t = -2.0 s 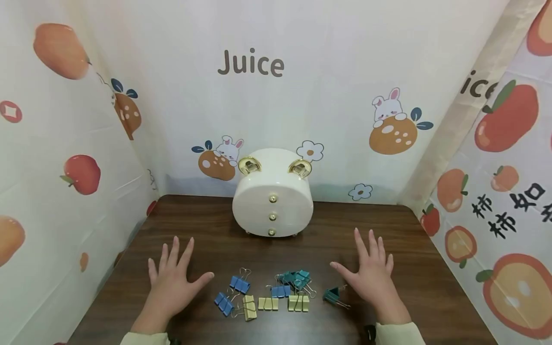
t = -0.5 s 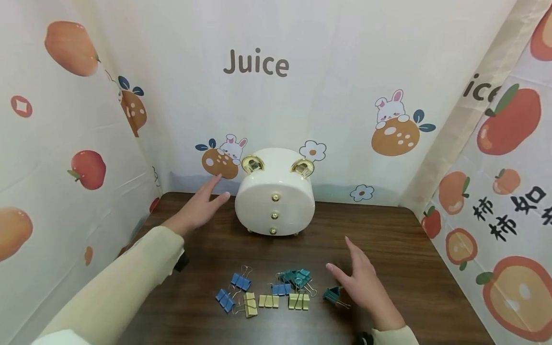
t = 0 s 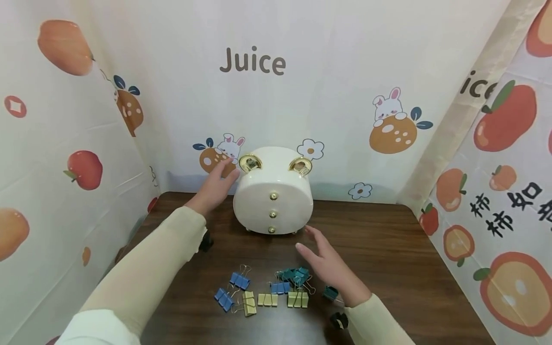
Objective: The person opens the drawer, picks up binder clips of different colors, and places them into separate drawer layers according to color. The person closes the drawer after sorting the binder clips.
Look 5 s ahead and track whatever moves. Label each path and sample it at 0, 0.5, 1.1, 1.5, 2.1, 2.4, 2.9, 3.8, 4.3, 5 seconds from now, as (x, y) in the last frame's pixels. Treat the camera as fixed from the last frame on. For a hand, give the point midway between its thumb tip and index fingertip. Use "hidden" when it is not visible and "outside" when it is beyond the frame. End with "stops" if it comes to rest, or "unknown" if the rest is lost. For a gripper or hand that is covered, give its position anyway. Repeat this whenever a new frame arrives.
left hand: (234, 162) (245, 155) (252, 162) stops
right hand: (302, 236) (280, 217) (269, 207) (267, 202) (267, 199) (266, 198) (266, 198) (268, 198) (267, 206) (267, 216)

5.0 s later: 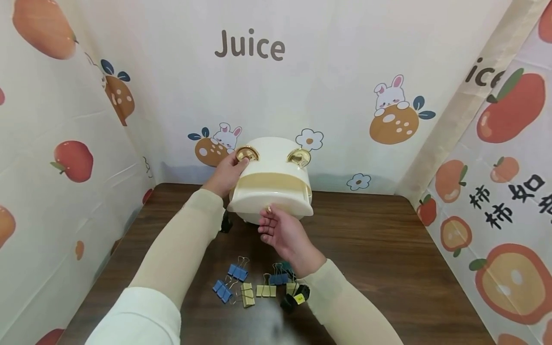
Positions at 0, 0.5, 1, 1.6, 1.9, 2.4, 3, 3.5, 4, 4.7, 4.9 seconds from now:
teal binder clip: hidden hidden (327, 285) (327, 285) (327, 285) (329, 283) (330, 271) (330, 240) (329, 202) (297, 179) (291, 181)
right hand: (265, 210) (267, 218) (299, 231) (337, 244) (328, 261) (323, 282) (326, 276) (325, 242) (323, 200) (290, 182) (285, 182)

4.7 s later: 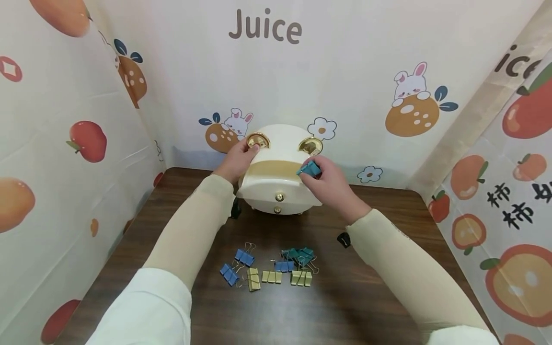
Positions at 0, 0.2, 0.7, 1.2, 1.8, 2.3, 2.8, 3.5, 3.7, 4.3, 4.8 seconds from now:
teal binder clip: (310, 170) (303, 171) (296, 174) (295, 177) stops
right hand: (302, 172) (297, 172) (292, 177) (285, 177) (300, 164) (320, 183) (304, 214) (277, 243) (273, 249) (272, 266) (275, 273)

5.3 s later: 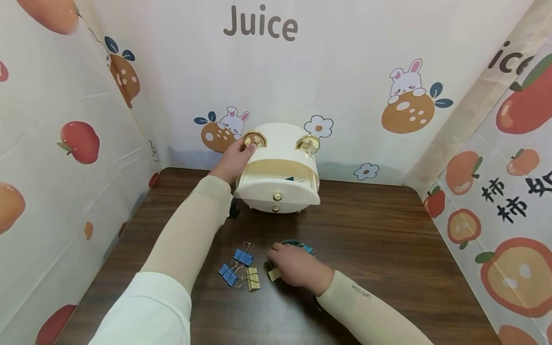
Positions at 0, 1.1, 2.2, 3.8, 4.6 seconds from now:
blue binder clip: hidden (281, 254) hidden (291, 207) (298, 167)
right hand: (275, 267) (280, 258) (280, 251) (297, 215) (303, 176)

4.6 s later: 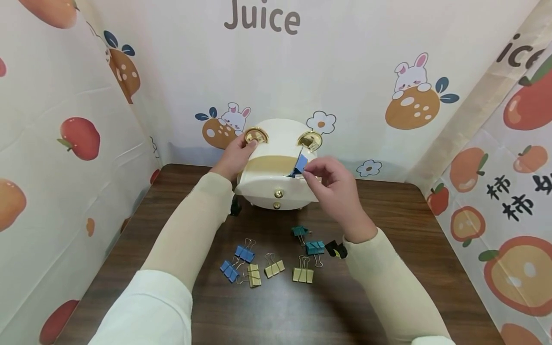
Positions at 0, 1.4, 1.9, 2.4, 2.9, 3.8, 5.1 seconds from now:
blue binder clip: (300, 164) hidden (284, 244) stops
teal binder clip: (315, 248) (315, 248) (315, 248) (315, 248) (316, 246) (311, 245) (323, 225)
right hand: (305, 173) (274, 257) (277, 247) (310, 229) (310, 241) (311, 250) (324, 224)

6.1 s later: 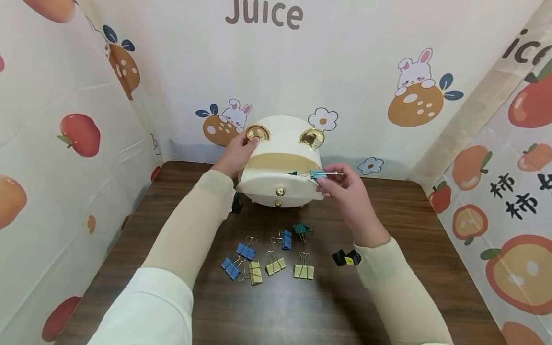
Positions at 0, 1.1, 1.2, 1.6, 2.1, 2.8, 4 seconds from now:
teal binder clip: (319, 175) (279, 161) (277, 162) (269, 165) hidden hidden (275, 175)
right hand: (322, 174) (276, 160) (272, 162) (266, 167) (267, 171) (268, 156) (294, 204)

